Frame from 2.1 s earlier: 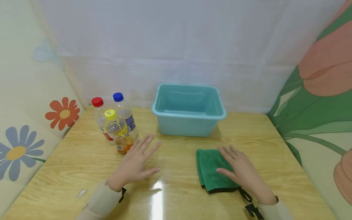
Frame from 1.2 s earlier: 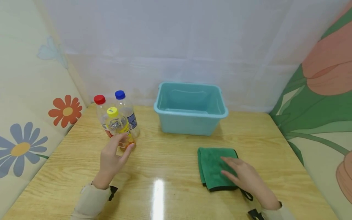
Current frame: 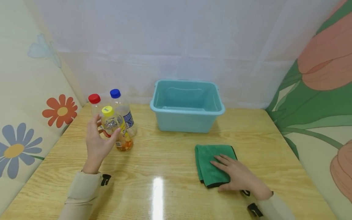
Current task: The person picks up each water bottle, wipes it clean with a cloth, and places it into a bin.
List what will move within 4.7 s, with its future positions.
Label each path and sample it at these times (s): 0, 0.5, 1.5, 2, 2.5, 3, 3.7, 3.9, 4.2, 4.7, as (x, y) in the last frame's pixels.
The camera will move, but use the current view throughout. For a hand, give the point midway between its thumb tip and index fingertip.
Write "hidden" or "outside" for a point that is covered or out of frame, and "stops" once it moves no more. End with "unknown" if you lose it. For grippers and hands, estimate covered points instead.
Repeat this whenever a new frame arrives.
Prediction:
yellow-capped plastic bottle: (117, 129) (117, 129) (129, 134) (139, 137) (141, 137) (147, 138) (158, 142) (163, 142) (168, 143) (176, 145)
green cloth with black trim: (216, 165) (216, 164) (216, 162) (216, 162) (216, 162) (216, 155) (224, 151) (224, 150) (223, 148) (215, 145)
left hand: (110, 122) (113, 121) (127, 128) (137, 130) (141, 131) (146, 132) (160, 134) (165, 134) (171, 135) (179, 138)
right hand: (218, 177) (217, 171) (217, 170) (217, 168) (217, 166) (226, 158) (232, 152) (233, 151) (230, 150) (223, 148)

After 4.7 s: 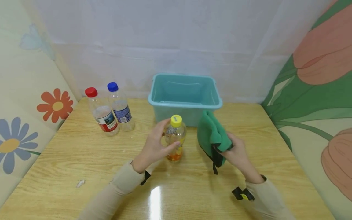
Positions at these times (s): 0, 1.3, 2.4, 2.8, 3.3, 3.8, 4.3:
green cloth with black trim: (213, 139) (198, 139) (191, 138) (191, 142) (191, 146) stops
right hand: (221, 142) (209, 140) (189, 139) (189, 145) (187, 151) (187, 151) (190, 149)

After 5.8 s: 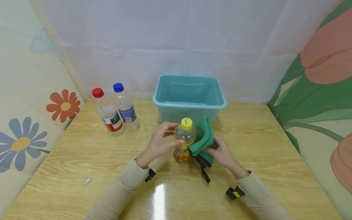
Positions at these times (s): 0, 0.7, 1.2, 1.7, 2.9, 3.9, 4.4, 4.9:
green cloth with black trim: (203, 142) (206, 143) (206, 141) (206, 139) (200, 144) (198, 149) (199, 145) (201, 142)
right hand: (205, 144) (208, 145) (209, 142) (208, 139) (200, 147) (197, 151) (200, 147) (202, 143)

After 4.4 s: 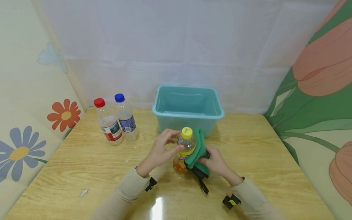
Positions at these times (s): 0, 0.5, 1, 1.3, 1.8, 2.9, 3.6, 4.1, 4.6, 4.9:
green cloth with black trim: (198, 153) (200, 150) (204, 149) (206, 148) (206, 149) (202, 145) (198, 146) (197, 149) (196, 152) (195, 154)
right hand: (198, 156) (201, 152) (206, 149) (209, 149) (210, 150) (206, 145) (200, 148) (198, 149) (196, 153) (194, 157)

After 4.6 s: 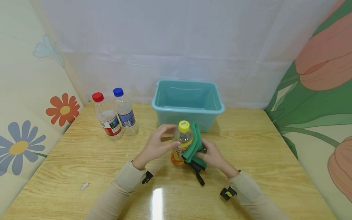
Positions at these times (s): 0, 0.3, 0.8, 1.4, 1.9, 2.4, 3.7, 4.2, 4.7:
green cloth with black trim: (195, 147) (194, 149) (194, 150) (195, 148) (196, 145) (201, 144) (203, 144) (202, 141) (200, 139)
right hand: (195, 148) (193, 152) (193, 153) (196, 148) (199, 145) (205, 145) (206, 144) (206, 142) (203, 140)

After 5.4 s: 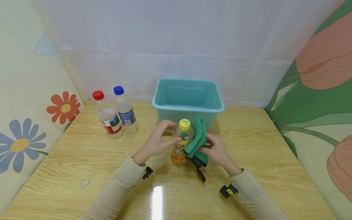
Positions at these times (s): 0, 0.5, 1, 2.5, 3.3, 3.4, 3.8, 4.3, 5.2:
green cloth with black trim: (197, 141) (195, 146) (194, 148) (204, 139) (206, 141) (207, 141) (206, 140) (202, 138) (196, 142)
right hand: (199, 142) (196, 147) (194, 148) (208, 140) (211, 142) (210, 142) (211, 140) (205, 140) (200, 143)

